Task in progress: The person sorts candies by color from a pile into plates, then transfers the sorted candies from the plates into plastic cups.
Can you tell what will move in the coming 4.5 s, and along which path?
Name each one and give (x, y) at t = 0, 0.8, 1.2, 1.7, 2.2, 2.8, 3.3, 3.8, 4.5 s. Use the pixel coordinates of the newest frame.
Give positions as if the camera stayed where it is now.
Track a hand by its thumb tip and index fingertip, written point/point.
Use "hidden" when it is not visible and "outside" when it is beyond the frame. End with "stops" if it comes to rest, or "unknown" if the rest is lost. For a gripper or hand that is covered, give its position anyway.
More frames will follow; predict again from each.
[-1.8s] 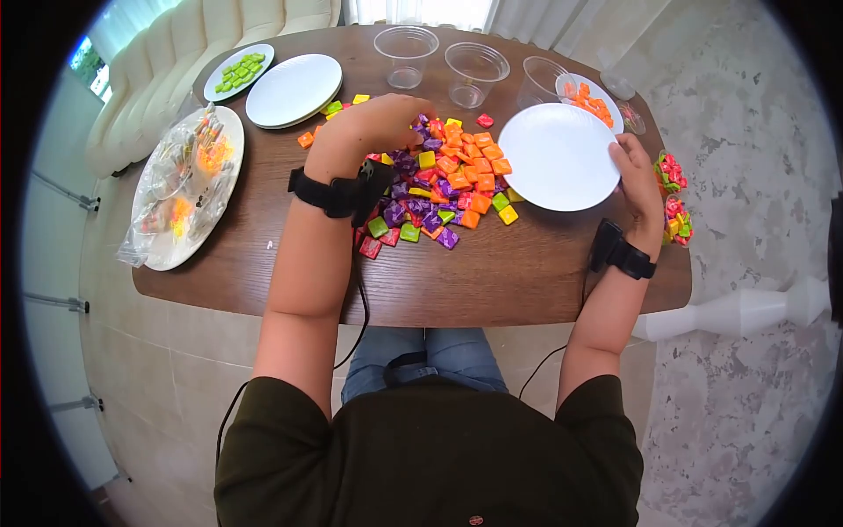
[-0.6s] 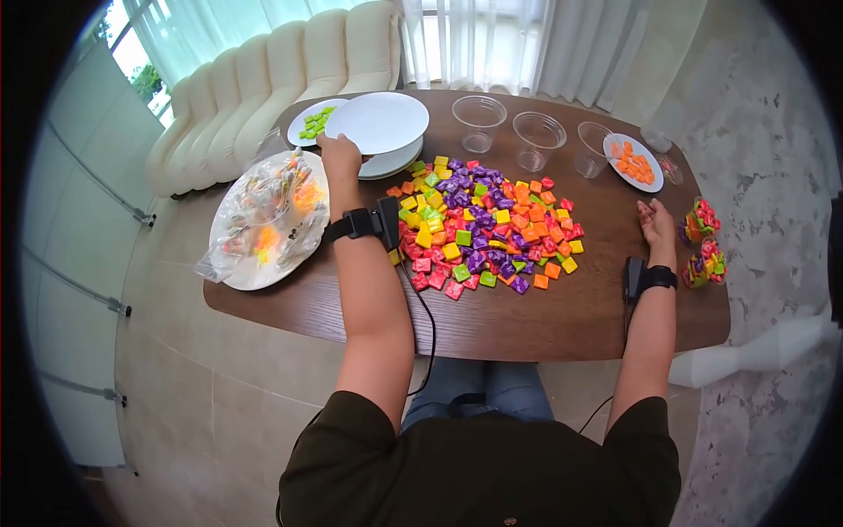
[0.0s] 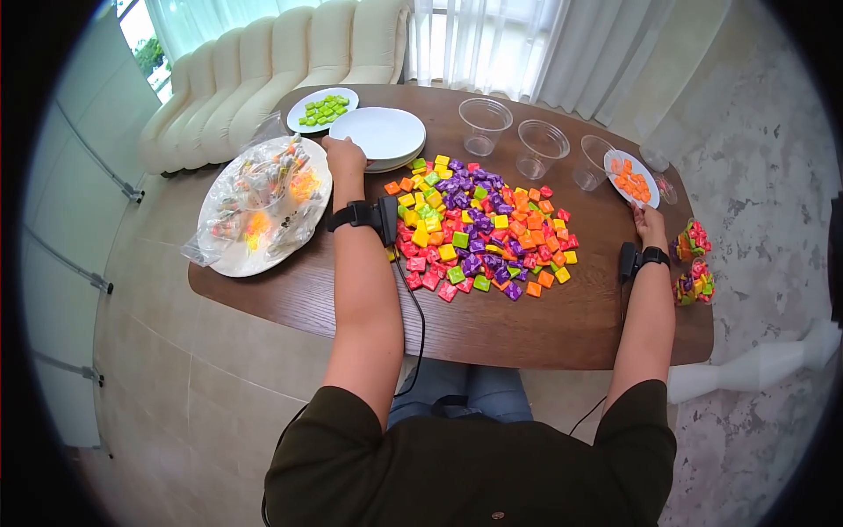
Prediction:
white plate: (631, 179) (607, 214) (580, 215) (497, 156) (391, 132) stops
batch of orange candies: (631, 180) (609, 215) (516, 226) (512, 238) hidden hidden hidden hidden hidden
left hand: (349, 137)/(331, 139) (370, 143)/(340, 148) (370, 137)/(342, 148) (354, 144)/(342, 145) (342, 128)/(339, 146) (353, 142)/(343, 149) (330, 111)/(321, 108) (321, 129)/(317, 118) (325, 120)/(321, 115)
right hand: (643, 202)/(640, 201) (652, 238)/(644, 234) (628, 224)/(623, 217) (558, 165)/(546, 165) (433, 137)/(430, 139) (416, 138)/(432, 133) (517, 170)/(509, 151) (650, 233)/(646, 186) (594, 305)/(594, 246)

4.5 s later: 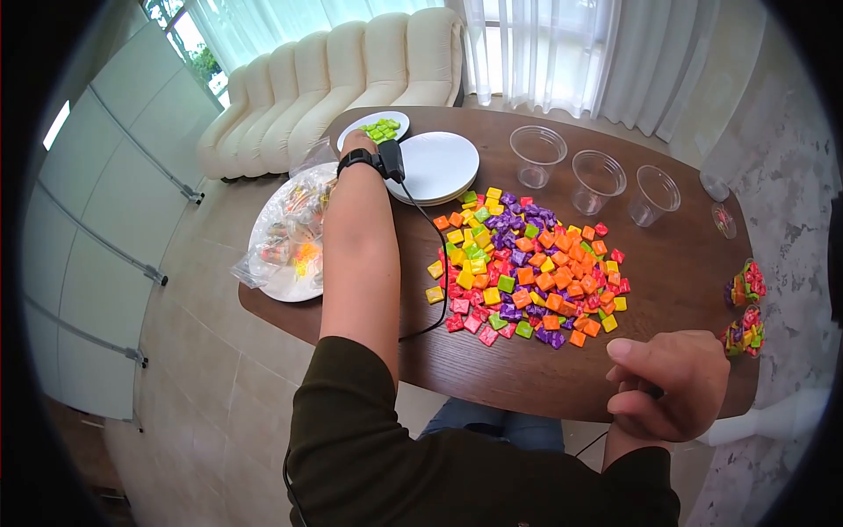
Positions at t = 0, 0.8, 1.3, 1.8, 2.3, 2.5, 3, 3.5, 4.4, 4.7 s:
white plate: (374, 130) (371, 103) (471, 132) (561, 221) (438, 137) (415, 149) (427, 158) (432, 162) (437, 174) (437, 174)
batch of green candies: (379, 130) (380, 103) (503, 152) (650, 312) (647, 330) (647, 330) (647, 330) (647, 330) hidden hidden
pile of mixed-color candies: (527, 267) (527, 267) (527, 267) (527, 267) (527, 267) (527, 267) (527, 267) (527, 267) (550, 275) (551, 276)
left hand: (374, 147)/(370, 142) (358, 118)/(359, 110) (418, 140)/(426, 143) (541, 196)/(542, 181) (385, 151)/(392, 149) (379, 166)/(383, 163) (392, 173)/(394, 170) (405, 179)/(399, 184) (525, 298)/(553, 237) (553, 304)/(577, 243)
right hand: (606, 409)/(617, 352) (640, 385)/(658, 321) (781, 328)/(770, 279) (778, 368)/(782, 312) (765, 356)/(765, 293) (754, 361)/(757, 299) (741, 357)/(747, 299) (737, 345)/(742, 291) (607, 321)/(603, 250) (591, 310)/(589, 241)

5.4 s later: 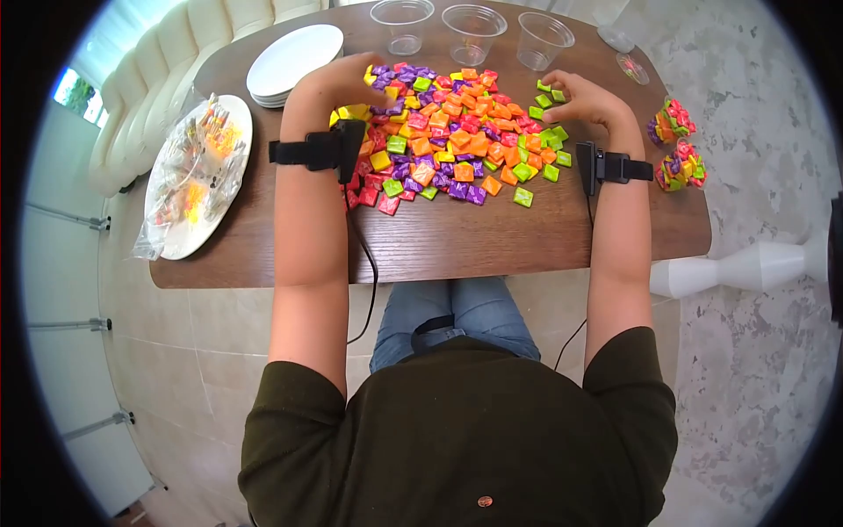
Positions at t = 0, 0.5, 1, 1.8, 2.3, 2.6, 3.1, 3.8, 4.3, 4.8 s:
pile of mixed-color candies: (448, 137) (434, 130) (438, 133) (439, 132) (420, 134) (430, 132) (436, 130) (428, 131) stops
left hand: (391, 105)/(385, 64) (395, 131)/(388, 71) (431, 104)/(440, 89) (402, 75)/(396, 38) (387, 52)/(371, 17) (404, 6)/outside (365, 33)/(375, 18) (389, 58)/(401, 51) (392, 61)/(408, 56) (412, 64)/(435, 59)
right hand: (544, 119)/(542, 82) (498, 140)/(475, 77) (475, 101)/(462, 76) (479, 117)/(457, 90) (462, 129)/(438, 101) (475, 97)/(467, 81) (441, 148)/(396, 120) (501, 88)/(479, 63) (450, 110)/(446, 99) (492, 76)/(484, 67)

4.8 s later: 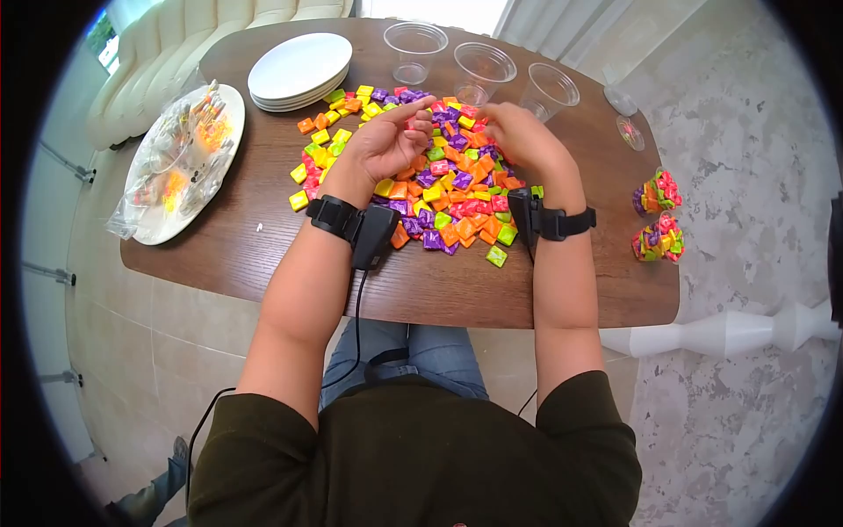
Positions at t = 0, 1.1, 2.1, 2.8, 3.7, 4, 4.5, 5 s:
handful of red candies: hidden (434, 141) (439, 135) (413, 116) (419, 121) (418, 120) (423, 121) (403, 56)
left hand: (412, 100)/(436, 98) (441, 114)/(463, 115) (431, 105)/(459, 113) (404, 95)/(422, 93) (406, 99)/(424, 101) (412, 99)/(430, 98) (411, 95)/(430, 99) (409, 40)/(421, 35)
right hand: (489, 126)/(483, 114) (512, 158)/(513, 148) (497, 125)/(499, 109) (499, 138)/(501, 127) (463, 94)/(458, 93) (480, 127)/(477, 118) (462, 93)/(472, 81) (539, 107)/(546, 84)

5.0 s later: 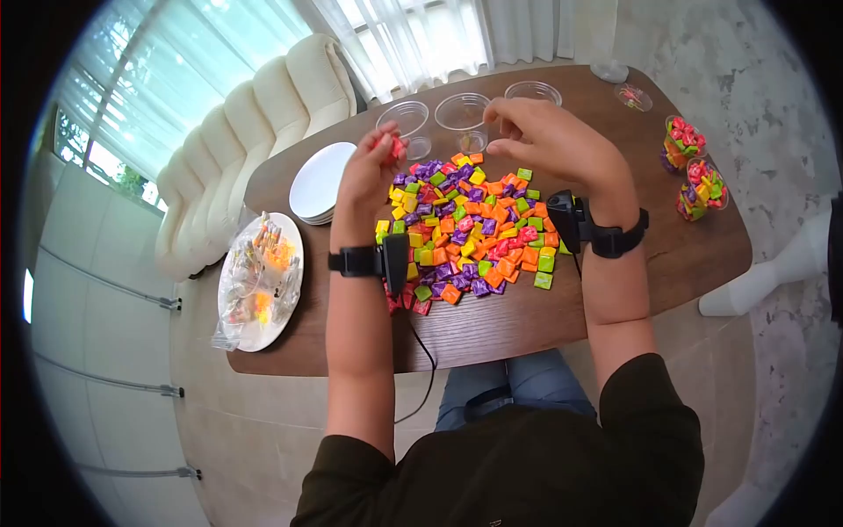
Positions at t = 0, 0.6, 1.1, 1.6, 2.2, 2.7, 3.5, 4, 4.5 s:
handful of red candies: (394, 145) (419, 145) stops
handful of red candies: hidden hidden hidden hidden hidden (485, 178) (450, 224) (440, 211) (431, 199)
left hand: (386, 135)/(395, 123) (411, 123)/(419, 112) (415, 121)/(419, 113) (396, 176)/(407, 165) (426, 177)/(435, 170) (428, 173)/(445, 169) (448, 177)/(473, 192) (439, 176)/(455, 185) (425, 172)/(439, 176)
right hand: (495, 146)/(494, 121) (538, 150)/(531, 107) (512, 161)/(508, 125) (462, 228)/(451, 218) (504, 243)/(486, 222) (480, 191)/(478, 175) (471, 202)/(476, 169) (516, 210)/(505, 191) (485, 232)/(481, 216)

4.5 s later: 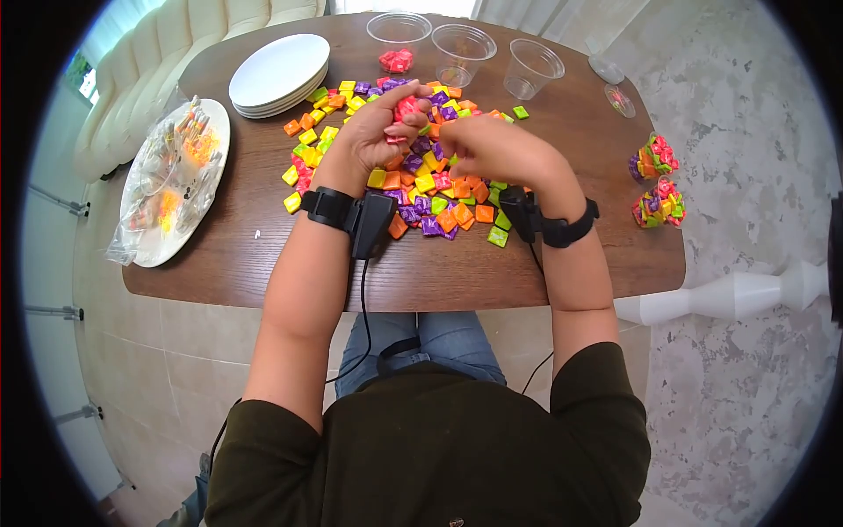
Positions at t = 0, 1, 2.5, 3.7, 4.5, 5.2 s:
handful of red candies: (406, 115) (409, 117) (402, 121) (399, 53) stops
left hand: (411, 83)/(425, 93) (417, 85)/(431, 97) (420, 84)/(428, 106) (422, 31)/(419, 29) (429, 116)/(435, 101) (410, 136)/(419, 115)
right hand: (457, 168)/(458, 149) (482, 108)/(477, 97) (476, 157)/(469, 129) (481, 147)/(475, 118) (495, 126)/(490, 101) (453, 126)/(442, 115)

